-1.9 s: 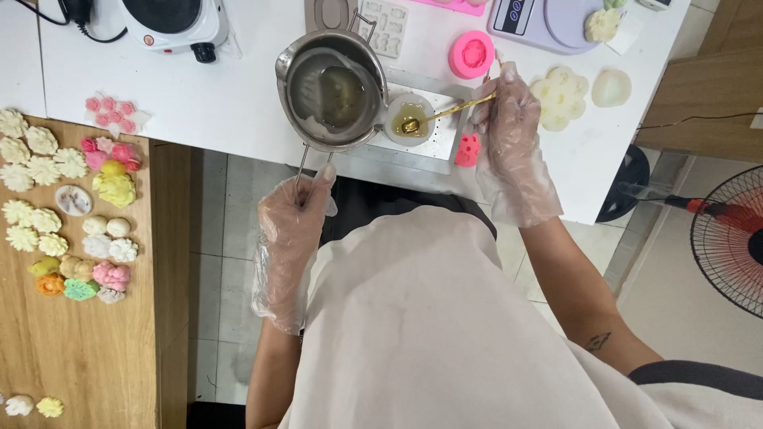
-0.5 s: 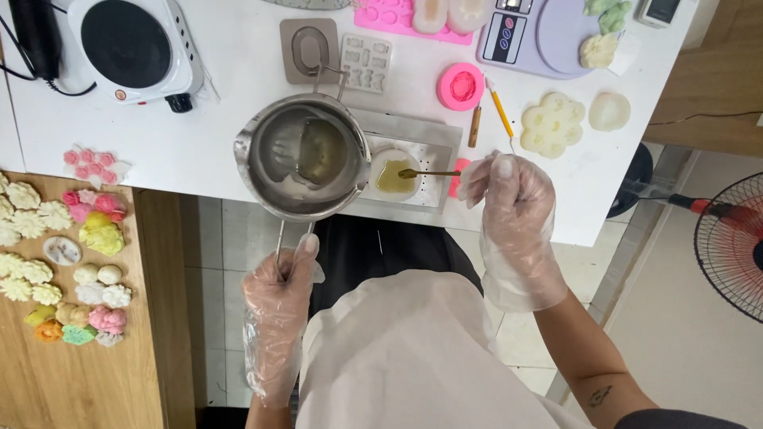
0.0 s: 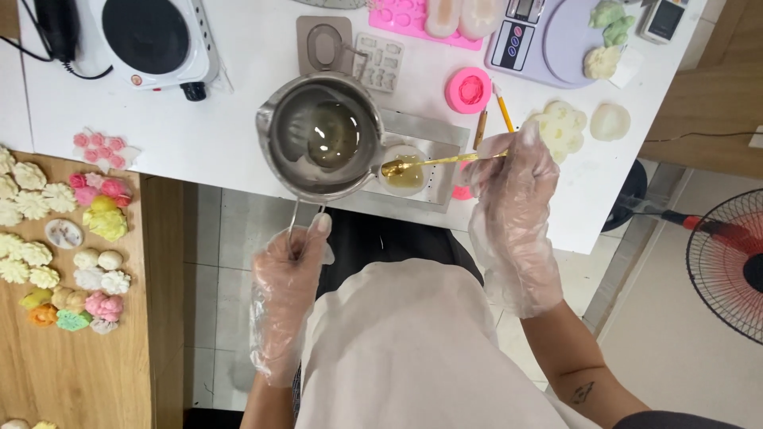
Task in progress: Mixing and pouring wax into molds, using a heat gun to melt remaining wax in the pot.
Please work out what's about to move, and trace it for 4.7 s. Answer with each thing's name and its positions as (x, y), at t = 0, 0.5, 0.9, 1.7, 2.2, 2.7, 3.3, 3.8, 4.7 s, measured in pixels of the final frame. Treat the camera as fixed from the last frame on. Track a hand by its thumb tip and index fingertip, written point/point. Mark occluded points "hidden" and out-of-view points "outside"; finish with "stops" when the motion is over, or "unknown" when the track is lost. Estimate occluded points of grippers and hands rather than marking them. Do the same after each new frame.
stainless steel melting pot with wire handle: (321, 137) (339, 136) (337, 149) (341, 152) (342, 151) (340, 149) (310, 140) (317, 140) (338, 148)
long gold spoon: (439, 161) (406, 122) (391, 134) (394, 138) (393, 137) (405, 134) (435, 156) (424, 174) (387, 137)
left hand: (324, 222)/(322, 250) (332, 231)/(319, 266) (331, 242)/(314, 281) (329, 248)/(313, 280) (331, 249)/(312, 282) (327, 245)/(311, 278) (313, 229)/(309, 261) (318, 227)/(306, 261) (329, 239)/(311, 276)
right hand: (533, 128)/(486, 159) (498, 99)/(460, 121) (475, 114)/(443, 132) (476, 116)/(443, 133) (473, 119)/(442, 135) (490, 110)/(454, 130) (519, 146)/(485, 160) (479, 200)/(473, 198) (468, 122)/(434, 132)

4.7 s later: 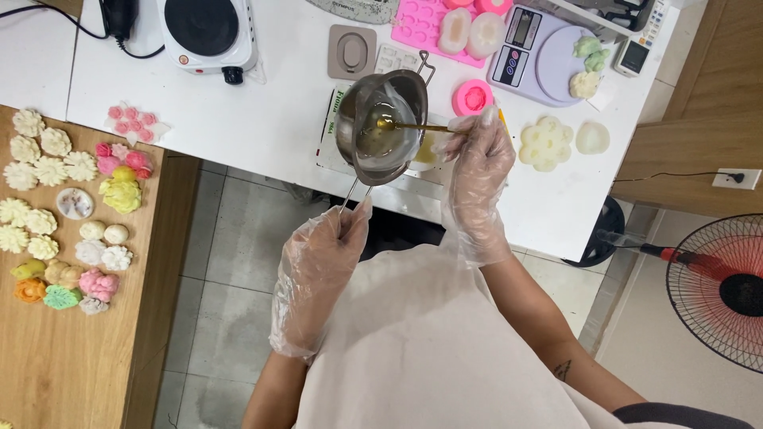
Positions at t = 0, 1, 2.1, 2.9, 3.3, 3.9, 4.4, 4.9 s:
stainless steel melting pot with wire handle: (381, 126) (377, 127) (389, 131) (365, 124) (359, 125) (369, 127) (383, 130) (379, 128)
long gold spoon: (420, 126) (466, 157) (428, 131) (453, 136) (462, 140) (442, 140) (419, 135) (423, 135)
right hand: (493, 114)/(461, 126) (541, 159)/(507, 169) (498, 129)/(468, 143) (525, 131)/(493, 139) (526, 149)/(499, 159) (514, 140)/(479, 153) (485, 130)/(453, 142) (491, 129)/(462, 139)

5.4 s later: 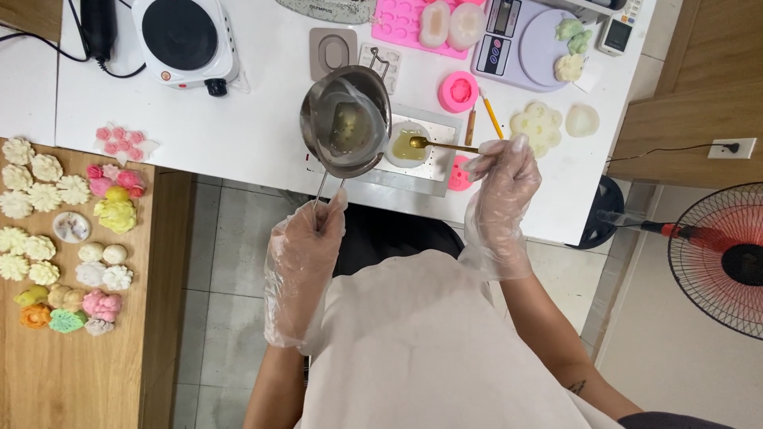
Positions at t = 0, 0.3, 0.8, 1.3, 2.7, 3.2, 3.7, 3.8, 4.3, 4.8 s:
stainless steel melting pot with wire handle: (346, 122) (345, 122) (342, 122) (346, 128) (314, 114) (310, 119) (309, 116) (309, 115) (308, 113) (315, 112)
long gold spoon: (448, 145) (450, 150) (455, 148) (396, 117) (453, 156) (436, 156) (443, 152) (441, 153) (448, 151) (451, 154)
left hand: (343, 197)/(333, 231) (342, 196)/(333, 230) (341, 197)/(333, 233) (346, 211)/(339, 247) (311, 190)/(300, 234) (309, 198)/(296, 238) (308, 192)/(294, 237) (308, 192)/(295, 236) (307, 190)/(293, 237) (313, 191)/(304, 230)
right hand: (523, 141)/(487, 153) (507, 165)/(489, 178) (524, 148)/(495, 164) (451, 87)/(423, 109) (516, 134)/(488, 151) (485, 128)/(464, 146) (498, 125)/(478, 143) (490, 124)/(468, 145) (499, 123)/(477, 146) (500, 126)/(480, 149)

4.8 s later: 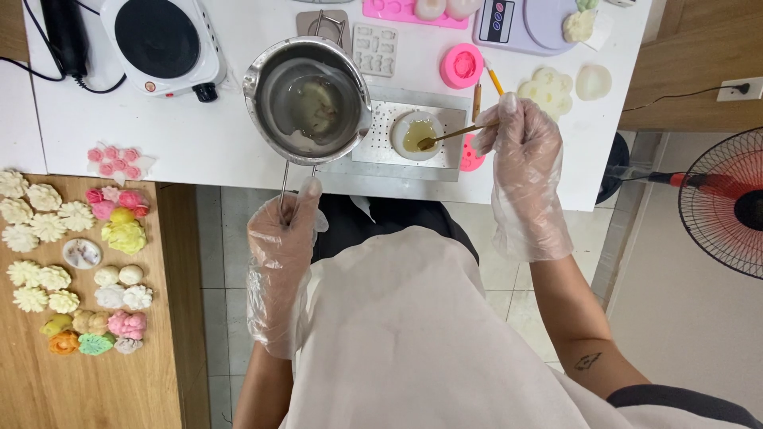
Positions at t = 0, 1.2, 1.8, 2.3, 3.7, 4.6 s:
stainless steel melting pot with wire handle: (308, 100) (323, 99) (240, 74) (146, 29) (187, 49) (136, 32)
long gold spoon: (457, 132) (467, 96) (261, 71) (177, 26) (181, 32) (144, 19)
left hand: (315, 186)/(311, 227) (322, 182)/(317, 217) (254, 156)/(261, 196) (182, 100)/(201, 132) (218, 120)/(232, 121) (138, 105)/(164, 103)
right hand: (509, 98)/(487, 123) (544, 57)/(508, 84) (310, 45)/(302, 60) (204, 8)/(207, 20) (200, 25)/(214, 25) outside/(161, 7)

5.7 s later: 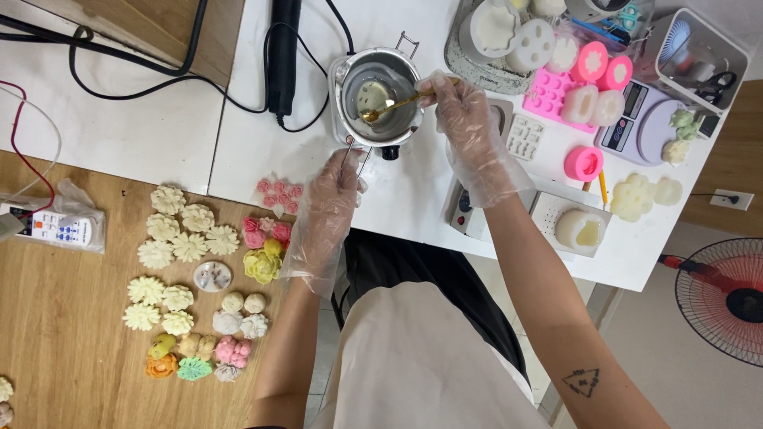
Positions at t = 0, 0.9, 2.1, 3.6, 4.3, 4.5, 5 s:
long gold spoon: (401, 104) (411, 104) (408, 106) (387, 127) (403, 118) stops
left hand: (355, 158)/(362, 155) (357, 160)/(365, 156) (359, 159)/(365, 158) (358, 157)/(360, 153) (360, 156)/(361, 154) (359, 157)/(361, 153) (362, 146)/(356, 141)
right hand: (438, 77)/(422, 90) (438, 89)/(424, 96) (446, 80)/(430, 96) (409, 125)/(397, 129) (432, 106)/(414, 112) (427, 107)/(409, 117) (441, 103)/(421, 113)

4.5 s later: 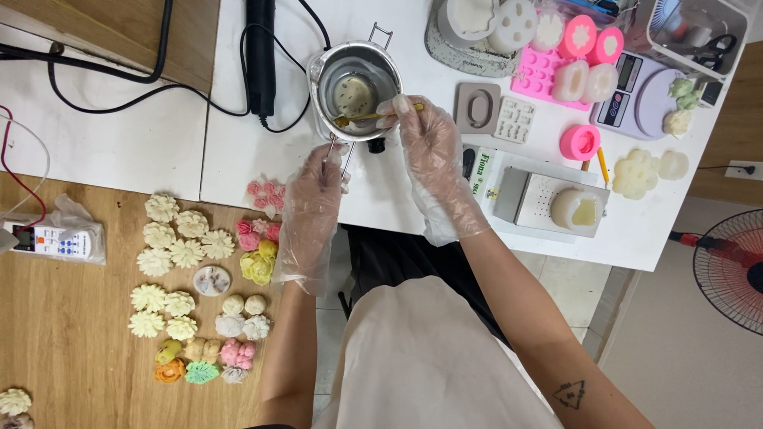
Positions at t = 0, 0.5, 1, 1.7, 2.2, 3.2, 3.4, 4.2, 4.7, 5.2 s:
left hand: (336, 155)/(340, 150) (338, 144)/(333, 139) (338, 141)/(333, 137) (341, 136)/(335, 134) (344, 137)/(337, 136) (319, 105)/(325, 128) (316, 105)/(324, 128) (316, 113)/(329, 132) (318, 109)/(331, 126) (314, 106)/(327, 124)
right hand: (398, 99)/(383, 110) (416, 93)/(398, 104) (420, 96)/(403, 107) (416, 98)/(403, 109) (419, 95)/(404, 106) (415, 89)/(398, 101) (413, 89)/(397, 100) (404, 83)/(387, 97) (413, 82)/(396, 95) (410, 79)/(391, 94)

